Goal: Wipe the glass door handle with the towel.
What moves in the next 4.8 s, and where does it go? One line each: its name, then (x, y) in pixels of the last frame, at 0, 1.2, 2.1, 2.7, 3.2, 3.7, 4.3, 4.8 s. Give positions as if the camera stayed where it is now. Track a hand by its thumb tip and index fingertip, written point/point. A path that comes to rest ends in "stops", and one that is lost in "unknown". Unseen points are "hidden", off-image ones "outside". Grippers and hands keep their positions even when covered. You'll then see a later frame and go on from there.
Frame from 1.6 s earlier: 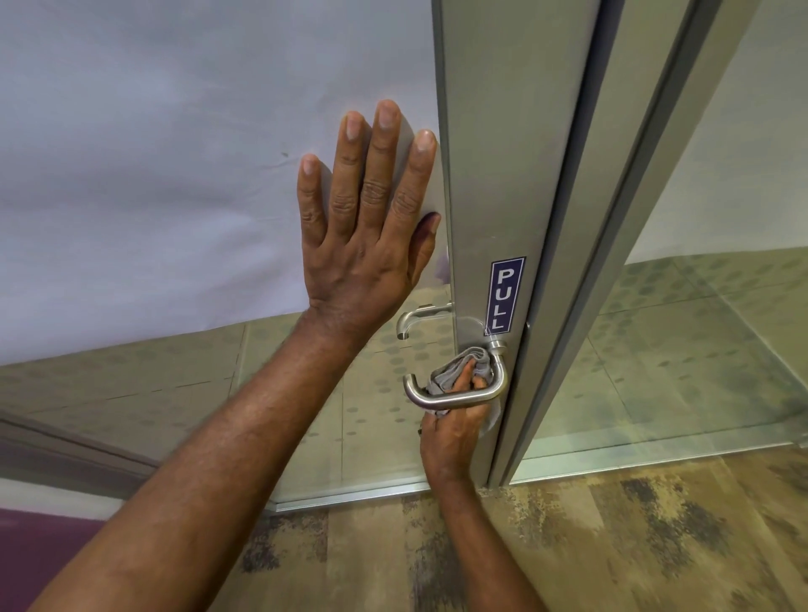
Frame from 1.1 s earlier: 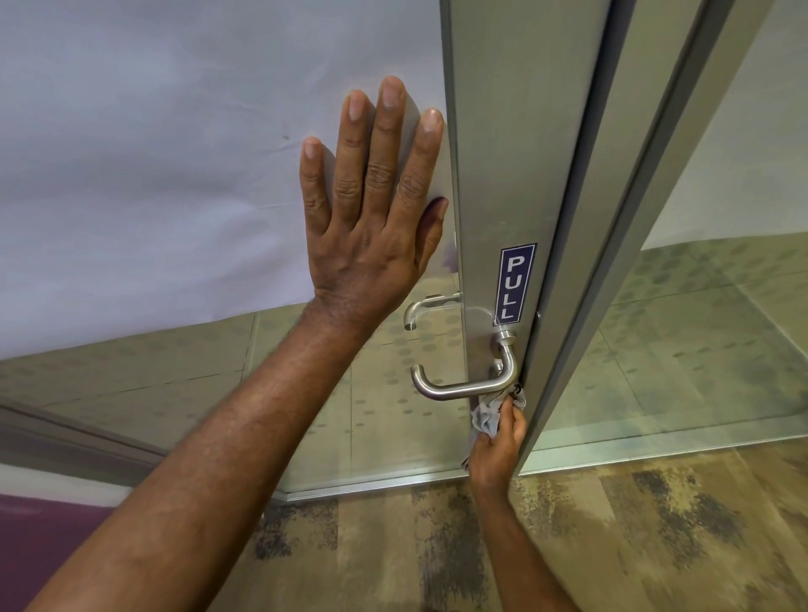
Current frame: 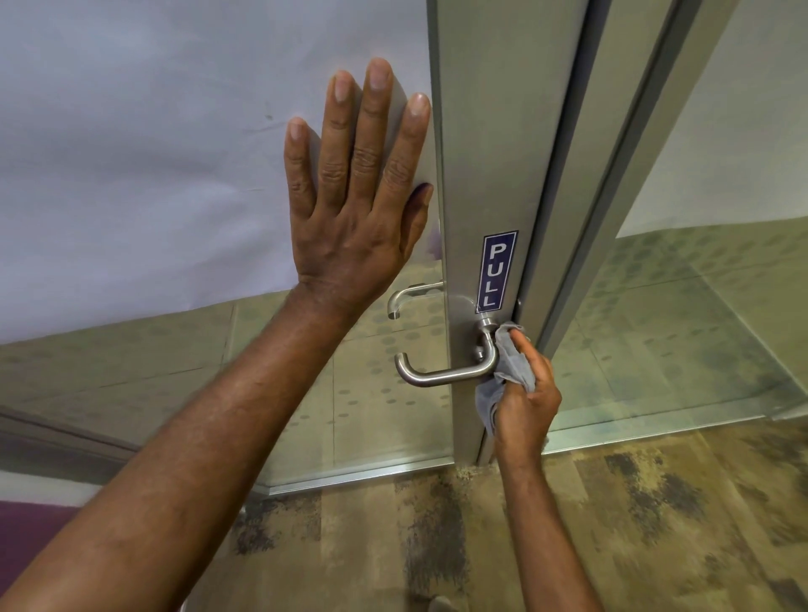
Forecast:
gray towel: (505, 372) (491, 343) (527, 359) (458, 346) (466, 307) (534, 341) (529, 320) (533, 329)
right hand: (501, 356)/(516, 332) (498, 369)/(511, 320) (533, 375)/(538, 332) (473, 361)/(460, 310) (499, 327)/(472, 272) (471, 360)/(450, 332) (454, 358)/(434, 349) (473, 353)/(455, 341)

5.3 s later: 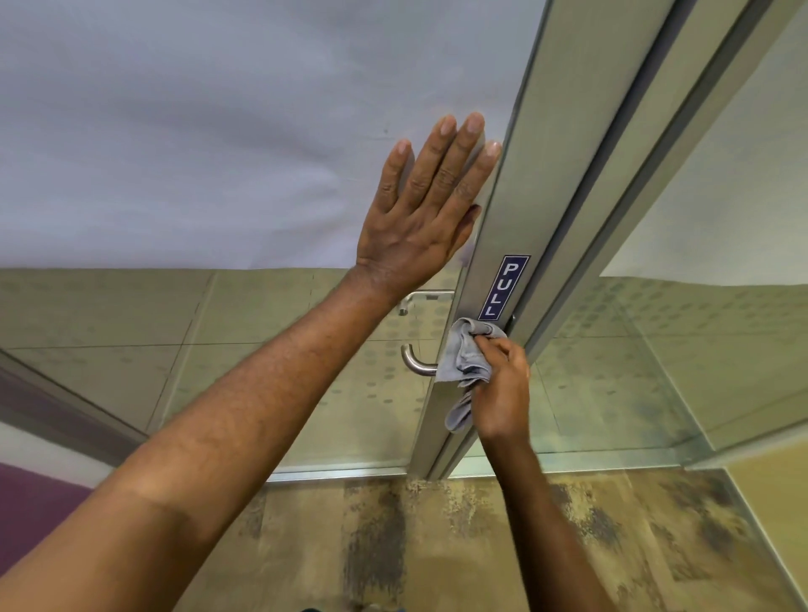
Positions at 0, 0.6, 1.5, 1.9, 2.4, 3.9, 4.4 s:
gray towel: (463, 363) (449, 405) (448, 405) (486, 379) (469, 401) (492, 404) (430, 413)
right hand: (486, 365)/(482, 335) (475, 385)/(488, 364) (468, 385)/(457, 373) (486, 371)/(491, 345) (483, 370)/(482, 355) (463, 418)/(450, 378) (440, 409)/(464, 385)

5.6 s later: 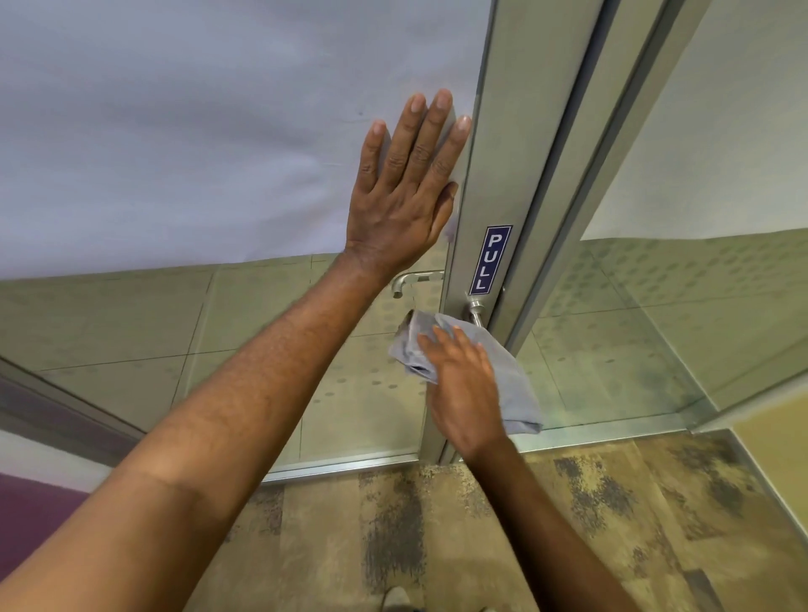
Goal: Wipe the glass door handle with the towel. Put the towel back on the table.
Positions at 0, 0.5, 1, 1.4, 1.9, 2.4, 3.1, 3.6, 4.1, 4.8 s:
gray towel: (480, 366) (462, 362) (487, 360) (478, 360) (518, 411) (515, 422) (517, 465) outside outside outside
left hand: (440, 174)/(446, 115) (441, 174)/(446, 115) (441, 176)/(448, 116) (442, 175)/(447, 114) (443, 184)/(447, 119) (481, 358)/(499, 362) (496, 451)/(506, 435) outside/(633, 596) outside outside
right hand: (445, 379)/(427, 323) (394, 377)/(395, 346) (440, 388)/(418, 361) (491, 387)/(469, 358) (535, 389)/(536, 377) (545, 386)/(517, 367) (551, 479)/(564, 416) outside outside outside

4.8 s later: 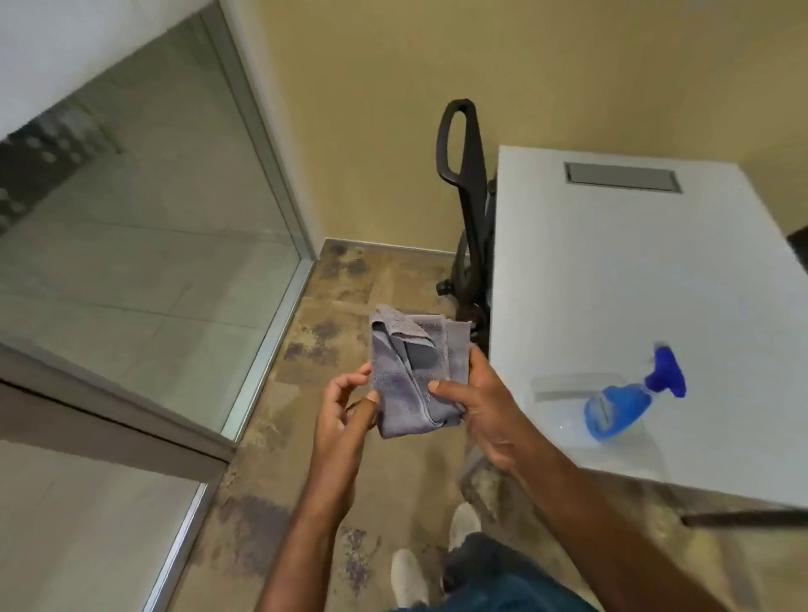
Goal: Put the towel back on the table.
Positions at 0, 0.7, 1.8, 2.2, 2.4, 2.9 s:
gray towel: (418, 372) (594, 402) (578, 406) stops
left hand: (377, 393)/(372, 384) (574, 375)/(572, 384) (575, 428)/(566, 394) (563, 432)/(560, 400) (562, 435)/(560, 401) (567, 440)/(569, 411)
right hand: (427, 389)/(437, 347) (614, 411)/(643, 396) (582, 420)/(582, 394) (577, 441)/(578, 433) (586, 436)/(583, 439) (582, 431)/(581, 429)

